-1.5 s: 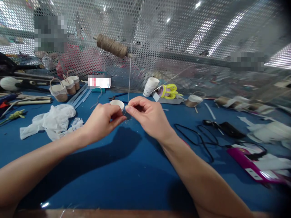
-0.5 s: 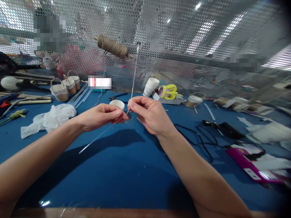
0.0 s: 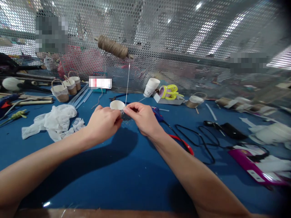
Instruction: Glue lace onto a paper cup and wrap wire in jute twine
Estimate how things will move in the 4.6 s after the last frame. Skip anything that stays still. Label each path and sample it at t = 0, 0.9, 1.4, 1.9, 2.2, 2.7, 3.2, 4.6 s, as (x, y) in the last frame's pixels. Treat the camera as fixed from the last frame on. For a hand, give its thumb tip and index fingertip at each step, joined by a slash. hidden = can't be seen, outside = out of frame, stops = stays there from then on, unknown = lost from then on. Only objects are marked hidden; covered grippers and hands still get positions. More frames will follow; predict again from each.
thin silvery twisted wire strands: (125, 108) (127, 109) (128, 108) (129, 108) (131, 108) (127, 107) (129, 109) (131, 109)
left hand: (155, 119)/(151, 124) (160, 116)/(160, 124) (159, 119)/(155, 126) (160, 123)/(153, 128) (162, 118)/(160, 126) (159, 122)/(152, 127) (163, 125)/(155, 129) (162, 126)/(158, 131)
right hand: (158, 108)/(160, 110) (162, 106)/(163, 108) (161, 106)/(163, 107) (161, 106)/(163, 108) (164, 103)/(165, 105) (161, 105)/(163, 107) (162, 105)/(164, 107) (164, 103)/(165, 106)

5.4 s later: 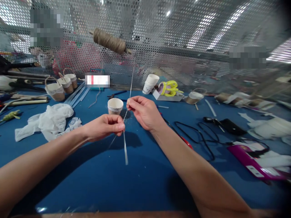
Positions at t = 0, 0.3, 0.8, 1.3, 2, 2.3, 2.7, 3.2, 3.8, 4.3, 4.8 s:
left hand: (162, 128)/(155, 131) (159, 124)/(157, 127) (158, 129)/(159, 134) (157, 122)/(160, 126) (156, 127)/(156, 129) (159, 125)/(153, 131) (156, 126)/(152, 130) (157, 131)/(150, 134) (153, 125)/(157, 132) (156, 125)/(156, 132) (160, 130)/(152, 137)

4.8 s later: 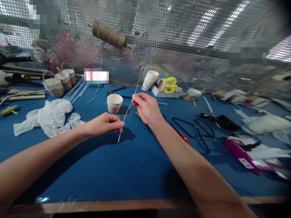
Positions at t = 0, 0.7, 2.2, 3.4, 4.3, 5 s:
left hand: (159, 124)/(151, 132) (160, 126)/(152, 132) (154, 125)/(148, 129) (153, 123)/(156, 129) (156, 121)/(157, 128) (158, 118)/(148, 127)
right hand: (166, 96)/(168, 98) (168, 93)/(170, 97) (167, 96)/(168, 100) (169, 94)/(171, 98) stops

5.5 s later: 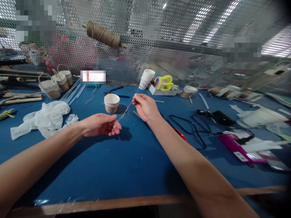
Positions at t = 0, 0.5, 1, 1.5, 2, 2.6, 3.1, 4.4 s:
left hand: (155, 119)/(153, 130) (154, 116)/(148, 128) (154, 120)/(148, 128) (151, 123)/(152, 129) (148, 120)/(143, 123) (151, 119)/(150, 127) (152, 121)/(148, 126) (154, 120)/(152, 124)
right hand: (167, 94)/(169, 97) (169, 93)/(171, 96) (169, 93)/(171, 97) (169, 93)/(170, 97) (171, 93)/(172, 97) (170, 92)/(172, 96) (172, 92)/(174, 95) (174, 89)/(176, 94)

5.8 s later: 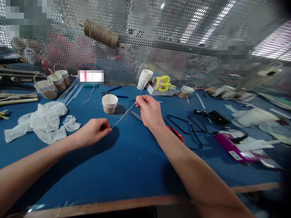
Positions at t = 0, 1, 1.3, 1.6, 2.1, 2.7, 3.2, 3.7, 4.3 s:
left hand: (146, 129)/(142, 132) (147, 125)/(145, 131) (149, 131)/(146, 137) (151, 132)/(145, 140) (150, 134)/(154, 137) (155, 127)/(156, 132) (155, 126)/(154, 131) (157, 128)/(155, 133) (156, 127)/(156, 133)
right hand: (170, 97)/(171, 100) (173, 96)/(175, 100) (171, 96)/(173, 100) (171, 97)/(173, 101) (168, 97)/(169, 101) (153, 113)/(157, 115) (155, 115)/(159, 118) (153, 116)/(158, 119) (156, 116)/(159, 120)

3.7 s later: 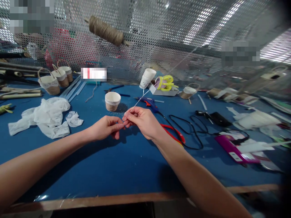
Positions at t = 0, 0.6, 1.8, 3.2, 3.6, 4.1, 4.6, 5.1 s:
thin silvery twisted wire strands: (141, 98) (142, 98) (139, 102) (144, 103) (137, 107) (132, 109) (134, 108) (128, 113)
left hand: (159, 125)/(158, 130) (159, 124)/(159, 130) (160, 132)/(155, 133) (160, 138)/(155, 138) (163, 134)/(162, 136) (165, 132)/(160, 136) (162, 129)/(157, 136) (167, 127)/(161, 135)
right hand: (157, 113)/(161, 116) (159, 113)/(163, 117) (161, 114)/(162, 115) (176, 102)/(178, 105) (168, 106)/(170, 110) (164, 109)/(165, 112) (166, 106)/(168, 110) (163, 113)/(159, 113)

